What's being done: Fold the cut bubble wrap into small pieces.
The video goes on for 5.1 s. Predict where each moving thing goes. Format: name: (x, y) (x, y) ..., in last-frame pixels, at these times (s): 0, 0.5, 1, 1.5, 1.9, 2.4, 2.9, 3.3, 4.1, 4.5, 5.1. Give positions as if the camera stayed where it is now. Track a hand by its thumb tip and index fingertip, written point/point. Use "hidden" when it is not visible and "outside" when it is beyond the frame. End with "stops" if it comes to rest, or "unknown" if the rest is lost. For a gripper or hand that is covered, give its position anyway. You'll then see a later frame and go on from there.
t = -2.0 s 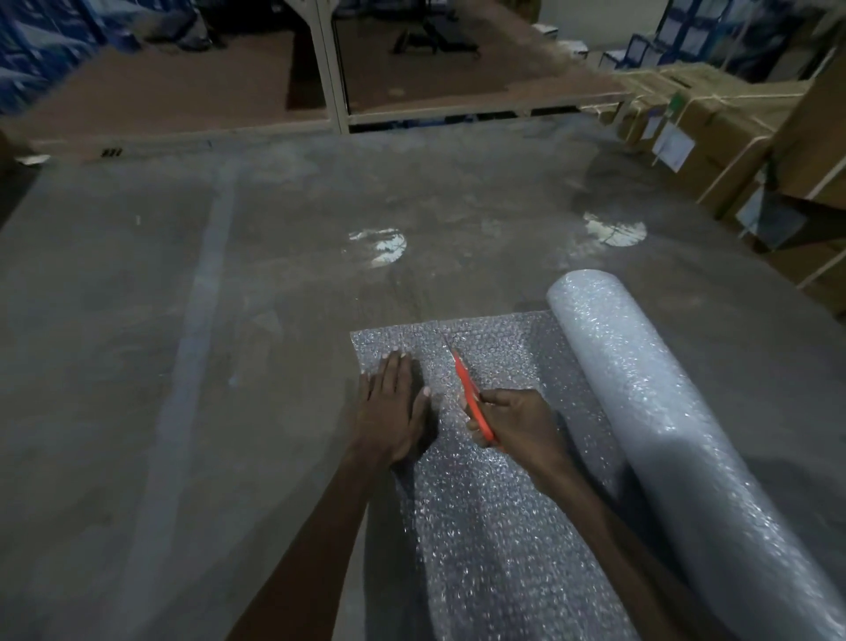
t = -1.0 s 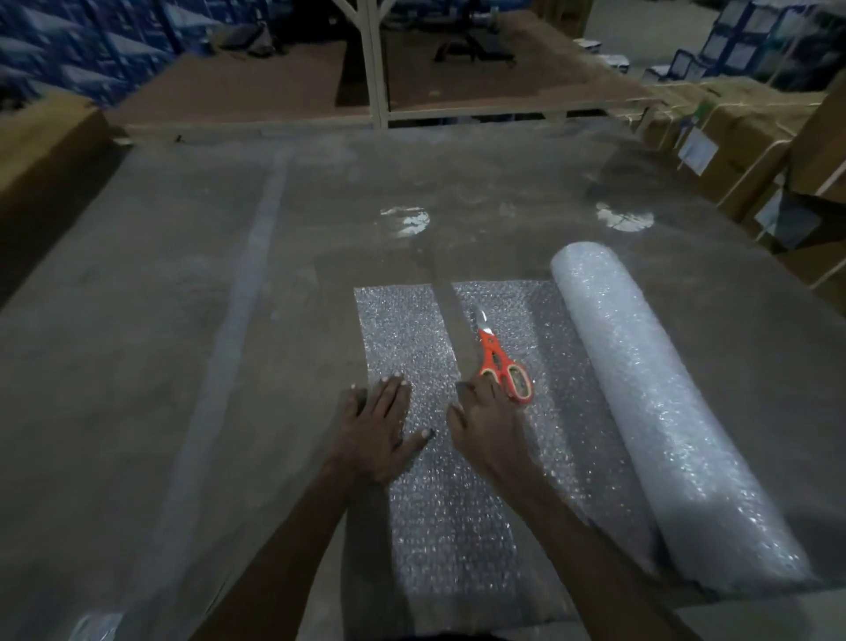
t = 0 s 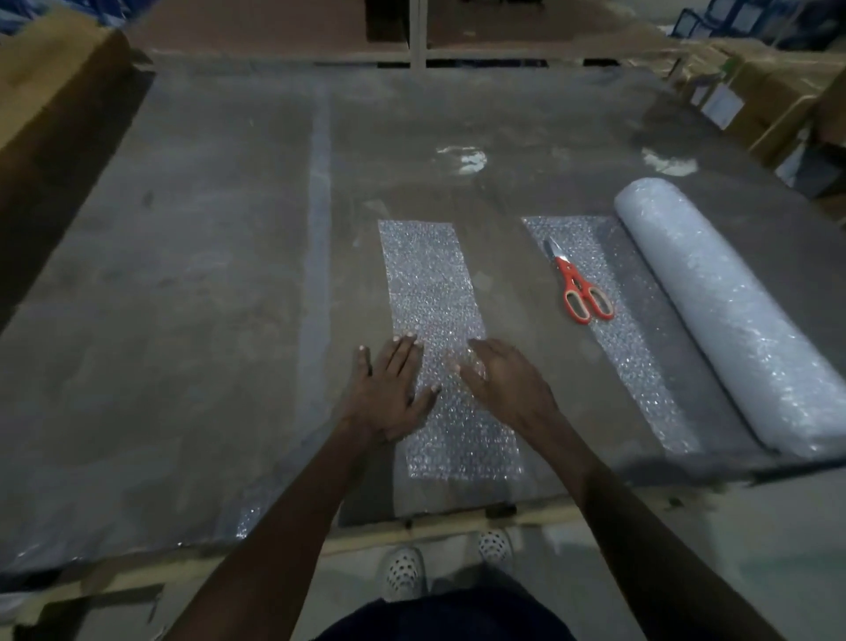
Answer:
cut piece of bubble wrap: (440, 344) (440, 344) (444, 308) (436, 292) (422, 282) (419, 276) (420, 266) (420, 264) (418, 264) (429, 293) (445, 310)
left hand: (434, 382)/(417, 338) (433, 380)/(415, 336) (431, 366)/(424, 345) (404, 301)/(409, 308) (384, 243)/(385, 242) (388, 223)/(385, 226) (398, 255)/(397, 256) (398, 276)/(398, 265) (387, 285)/(384, 265) (407, 334)/(397, 338) (411, 298)/(402, 305)
right hand: (462, 367)/(470, 344) (462, 464)/(463, 449) (471, 364)/(471, 360) (469, 293)/(469, 283) (445, 236)/(450, 233) (439, 214)/(449, 221) (431, 254)/(428, 250) (418, 289)/(422, 273) (434, 308)/(431, 309) (457, 326)/(453, 330) (466, 286)/(470, 290)

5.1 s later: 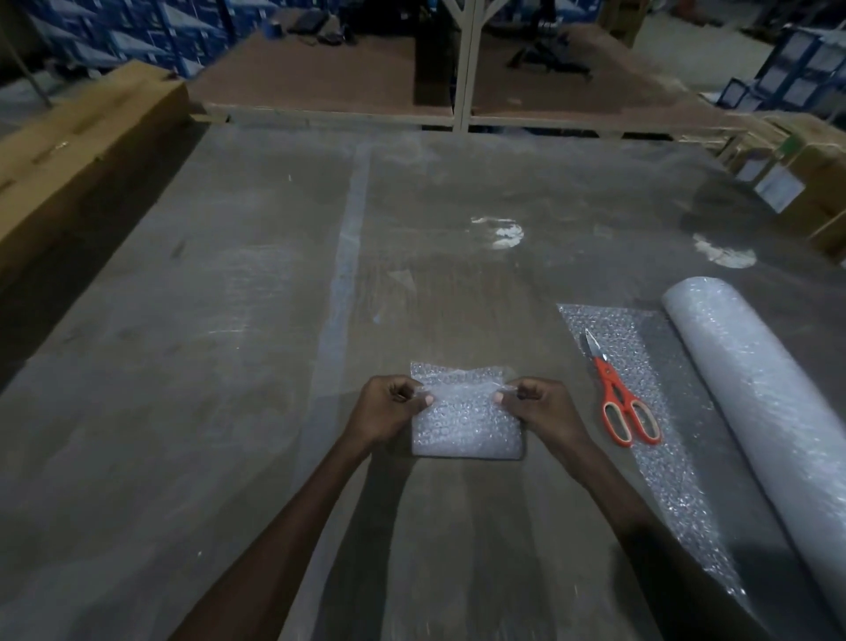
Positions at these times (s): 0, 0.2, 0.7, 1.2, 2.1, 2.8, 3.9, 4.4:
cut piece of bubble wrap: (465, 414) (465, 408) (471, 403) (471, 400) (422, 327) (348, 282) (343, 281) (348, 285)
left hand: (428, 401)/(417, 407) (432, 384)/(424, 371) (437, 377)/(437, 376) (429, 403)/(419, 418) (393, 324)/(391, 323) (324, 273)/(313, 265) (323, 278)/(326, 263) (429, 382)/(431, 352)
right hand: (491, 398)/(495, 399) (487, 379)/(493, 381) (489, 373)/(494, 370) (502, 379)/(511, 395) (429, 316)/(431, 313) (362, 276)/(369, 268) (354, 279)/(369, 253) (485, 399)/(507, 373)

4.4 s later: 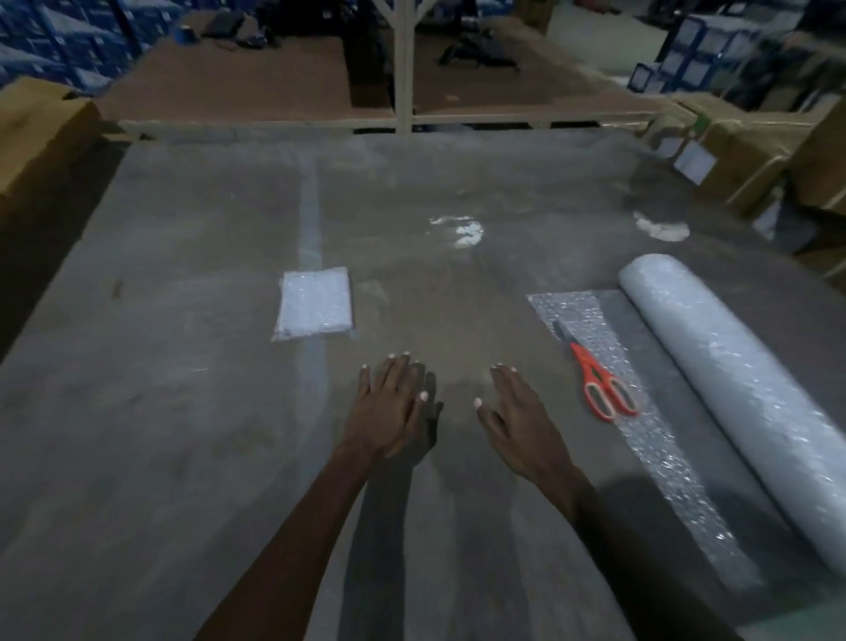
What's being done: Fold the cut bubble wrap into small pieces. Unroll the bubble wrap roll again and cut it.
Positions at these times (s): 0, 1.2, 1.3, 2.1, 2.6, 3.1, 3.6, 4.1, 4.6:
orange-handled scissors: (596, 375) (596, 375) (596, 375) (596, 375) (596, 375) (596, 375) (596, 375) (507, 376) (507, 374)
bubble wrap roll: (734, 383) (793, 420) (775, 422) (731, 422) (765, 421) (761, 418) (755, 417) (763, 409) (763, 409)
left hand: (421, 392)/(415, 360) (661, 422)/(616, 370) (644, 425)/(600, 371) (607, 428)/(568, 389) (612, 429)/(573, 389) (615, 438)/(574, 394) (601, 433)/(570, 392) (469, 422)/(445, 396) (469, 421)/(447, 395)
right hand: (478, 400)/(492, 370) (719, 416)/(738, 338) (702, 416)/(724, 339) (684, 416)/(714, 343) (728, 408)/(721, 373) (730, 431)/(741, 360) (706, 413)/(727, 348) (525, 402)/(528, 400) (503, 389)/(516, 397)

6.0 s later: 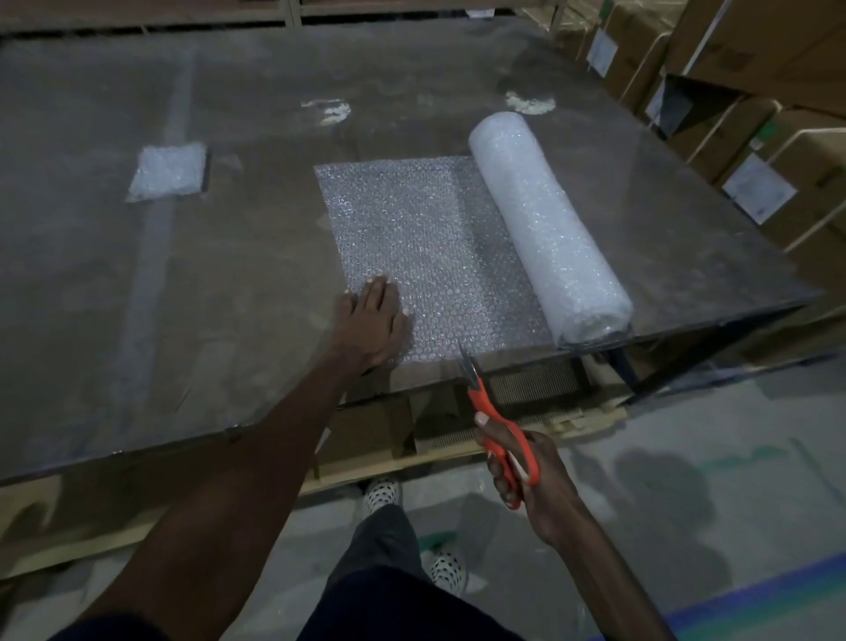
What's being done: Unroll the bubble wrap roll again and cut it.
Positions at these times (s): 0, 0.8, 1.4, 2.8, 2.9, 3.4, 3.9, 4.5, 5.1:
orange-handled scissors: (492, 420) (487, 400) (486, 397) (480, 381) (478, 380) (474, 369) (469, 360) (467, 352) (462, 341)
right hand: (475, 421)/(479, 451) (469, 400)/(471, 421) (468, 407)/(474, 419) (458, 384)/(472, 400) (458, 382)/(476, 403) (453, 369)/(462, 384) (449, 363)/(458, 376) (445, 350)/(457, 369) (439, 336)/(455, 361)

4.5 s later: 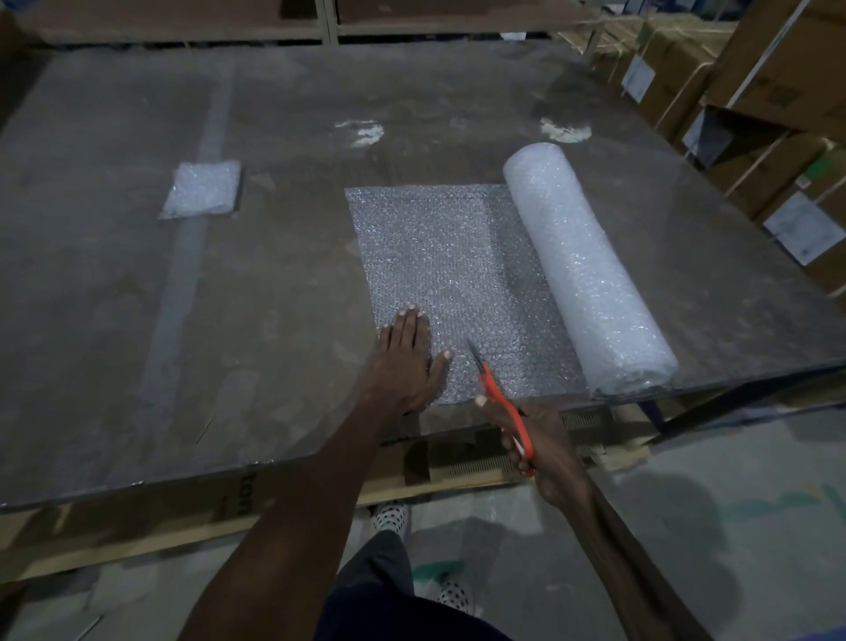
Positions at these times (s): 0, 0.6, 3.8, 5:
orange-handled scissors: (500, 400) (495, 389) (471, 325) (467, 306)
left hand: (445, 350)/(419, 315) (445, 351)/(419, 315) (415, 282)/(398, 257) (416, 282)/(398, 256)
right hand: (478, 400)/(489, 419) (473, 385)/(488, 413) (451, 324)/(472, 352) (445, 302)/(466, 328)

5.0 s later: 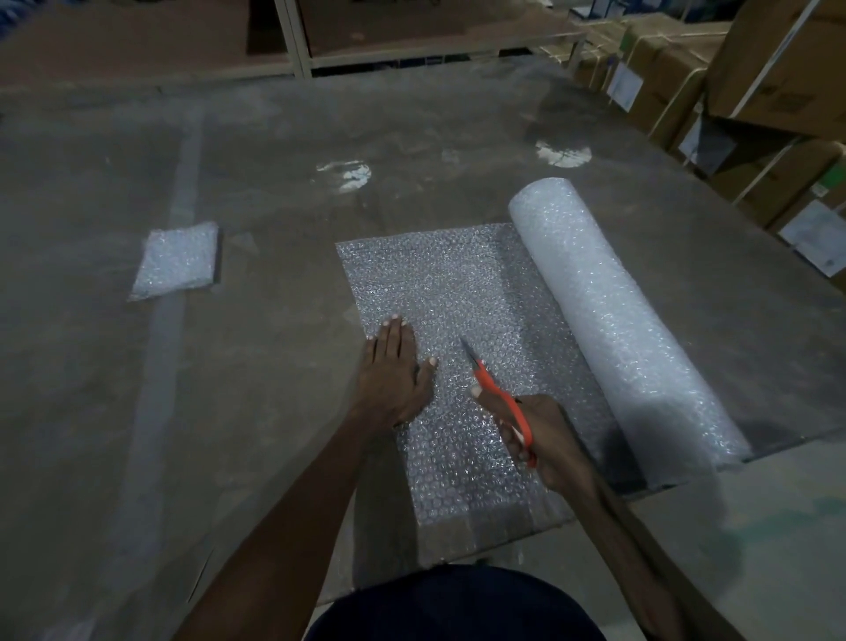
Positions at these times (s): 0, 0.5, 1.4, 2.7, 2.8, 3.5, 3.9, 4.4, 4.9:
orange-handled scissors: (498, 397) (494, 386) (490, 377) (475, 346) (475, 345) (470, 339) (467, 330) (462, 320) (458, 310)
left hand: (430, 358)/(404, 324) (429, 358)/(404, 323) (421, 323)/(395, 297) (417, 321)/(390, 293) (417, 320)/(390, 293) (417, 319)/(390, 292) (416, 320)/(389, 292) (404, 299)/(387, 284) (402, 283)/(384, 261)
right hand: (472, 394)/(500, 424) (470, 384)/(491, 413) (468, 380)/(487, 402) (453, 347)/(473, 371) (452, 348)/(473, 370) (448, 341)/(471, 362) (444, 330)/(465, 351) (441, 321)/(459, 344) (438, 311)/(454, 334)

